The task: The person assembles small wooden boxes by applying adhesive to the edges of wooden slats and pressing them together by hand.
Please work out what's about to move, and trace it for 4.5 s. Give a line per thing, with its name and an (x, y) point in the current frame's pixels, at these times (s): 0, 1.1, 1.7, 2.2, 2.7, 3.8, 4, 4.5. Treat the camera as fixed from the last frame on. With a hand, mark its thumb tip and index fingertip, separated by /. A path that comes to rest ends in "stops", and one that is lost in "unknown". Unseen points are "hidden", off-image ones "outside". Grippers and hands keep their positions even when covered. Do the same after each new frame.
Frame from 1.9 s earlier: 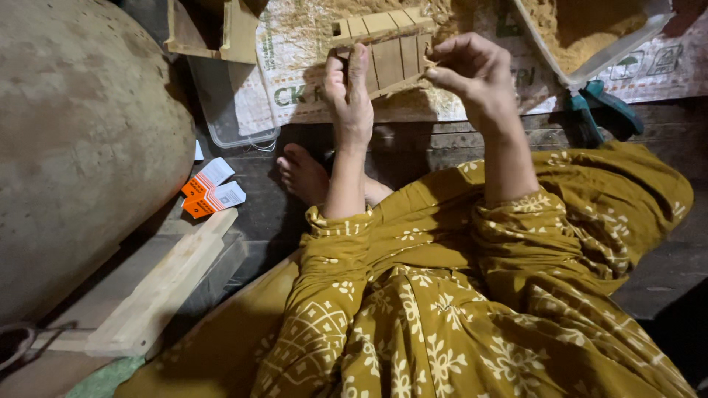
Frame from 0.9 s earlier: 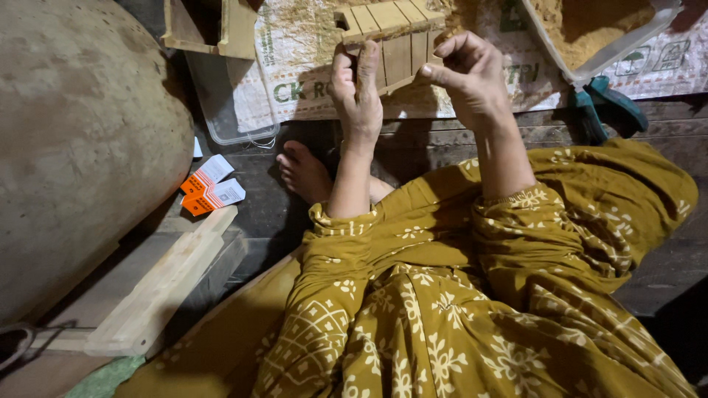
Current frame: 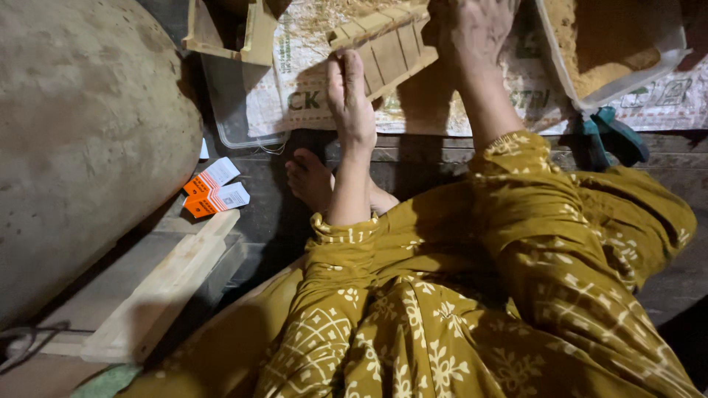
left hand: (351, 60)/(350, 43) (353, 63)/(346, 31) (331, 62)/(330, 38) (326, 64)/(349, 63) (341, 64)/(371, 38) (333, 69)/(360, 42) (333, 68)/(360, 73) (338, 64)/(355, 25)
right hand: (470, 17)/(465, 10) (418, 77)/(426, 54) (456, 7)/outside (455, 11)/(463, 8) (390, 99)/(397, 66) (406, 89)/(417, 60) (406, 90)/(424, 51) (424, 79)/(440, 39)

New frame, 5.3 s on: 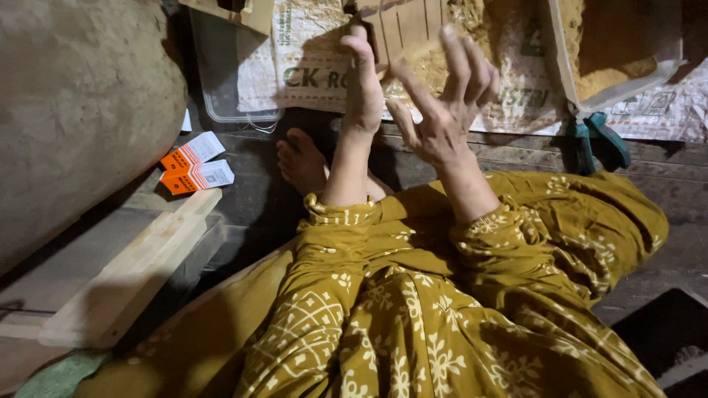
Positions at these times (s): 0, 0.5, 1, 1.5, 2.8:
small slatted wooden box: (405, 24) (390, 17) (411, 24) (414, 43) (400, 32)
left hand: (350, 46)/(372, 8) (323, 46)/(335, 19) (340, 47)/(368, 25) (366, 45)/(415, 14) (325, 45)/(349, 8)
right hand: (386, 95)/(395, 61) outside (456, 33)/(460, 36) (391, 69)/(436, 33) unknown

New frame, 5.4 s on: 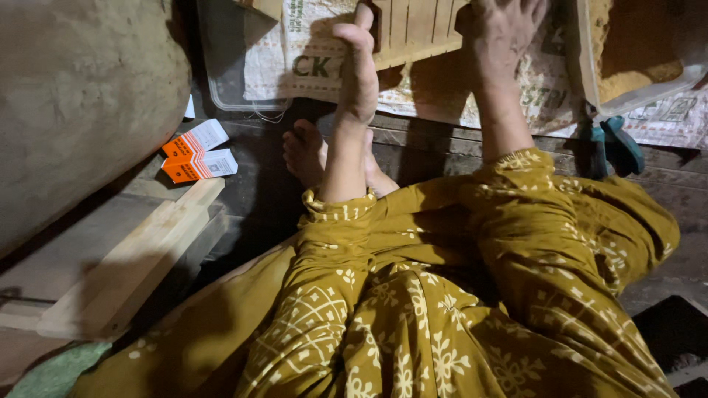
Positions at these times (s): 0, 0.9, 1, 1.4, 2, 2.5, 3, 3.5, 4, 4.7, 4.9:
small slatted wooden box: (416, 22) (441, 37) (440, 36) (441, 37) (432, 30) (426, 28) (426, 26) (432, 26) (436, 26) (422, 31) (432, 26)
left hand: (340, 32)/outside (381, 34)/outside (379, 33)/outside (384, 33)/outside (372, 22)/outside (357, 32)/(373, 2) (362, 30)/outside (374, 32)/outside (374, 36)/outside (362, 33)/outside (373, 35)/(379, 15)
right hand: (527, 26)/outside (413, 66)/(464, 23) (408, 70)/(467, 19) (404, 77)/(471, 19) (514, 12)/outside (489, 31)/(493, 40) (422, 74)/(411, 70) (438, 57)/(427, 37) (420, 68)/(410, 59) outside (695, 118)/outside

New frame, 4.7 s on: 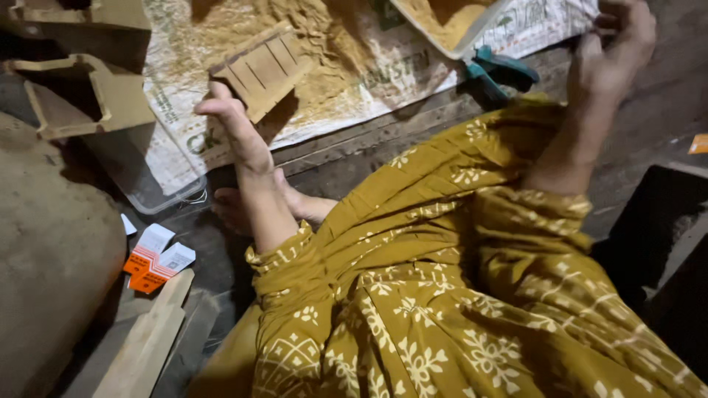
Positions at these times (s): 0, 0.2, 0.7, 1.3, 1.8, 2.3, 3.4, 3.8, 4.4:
small white glue bottle: hidden hidden outside (299, 118) (291, 123) (286, 128) (285, 130) (290, 126) (303, 112)
left hand: (201, 105)/(213, 66) (207, 103)/(221, 77) (209, 97)/(222, 88) (205, 92)/(231, 101) (193, 94)/(226, 105) (191, 99)/(232, 105) (200, 91)/(230, 109) (206, 88)/(230, 107) (206, 87)/(234, 107)
right hand: (593, 37)/outside (549, 16)/outside outside (296, 119)/(300, 104) (288, 124)/(288, 110) (285, 124)/(284, 117) (292, 128)/(283, 117) (294, 124)/(285, 112) (302, 111)/(303, 99)

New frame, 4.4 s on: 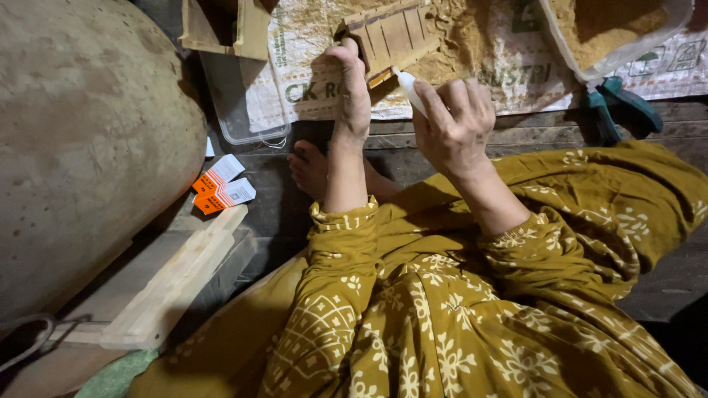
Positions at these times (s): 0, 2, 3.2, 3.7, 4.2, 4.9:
small slatted wooden box: (389, 39) (380, 34) (383, 38) (410, 37) (425, 50) (436, 55)
small white glue bottle: (414, 92) (549, 25) hidden hidden hidden hidden
left hand: (340, 42)/(352, 69) (338, 54)/(338, 10) (372, 79)/(385, 63) (423, 71)/outside (439, 89)/(391, 2) (438, 98)/(406, 13)
right hand: (413, 91)/(419, 79) (559, 34)/(580, 42) (657, 27)/(653, 22) unknown

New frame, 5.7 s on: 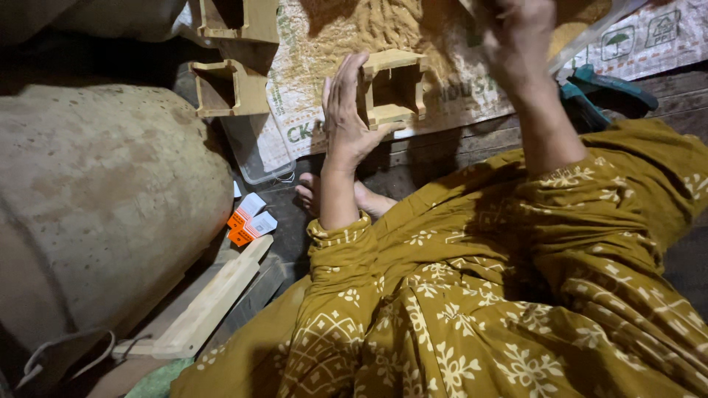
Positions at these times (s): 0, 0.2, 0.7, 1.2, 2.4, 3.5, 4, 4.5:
small slatted wooden box: (393, 87) (394, 87) (405, 91) (396, 90) (367, 78) (375, 67) (382, 68) (387, 69)
left hand: (409, 120)/(363, 59) (409, 118)/(363, 60) (411, 107)/(374, 60) (414, 103)/(380, 61) (390, 108)/(328, 59) (398, 102)/(337, 47) (400, 103)/(341, 42) (401, 103)/(341, 44)
right hand: (483, 6)/(472, 6) (514, 14)/(508, 23) (433, 40)/(431, 56) (389, 66)/(388, 68) (519, 23)/(526, 37) (408, 85)/(420, 81) (413, 94)/(413, 67) (519, 22)/(532, 21)

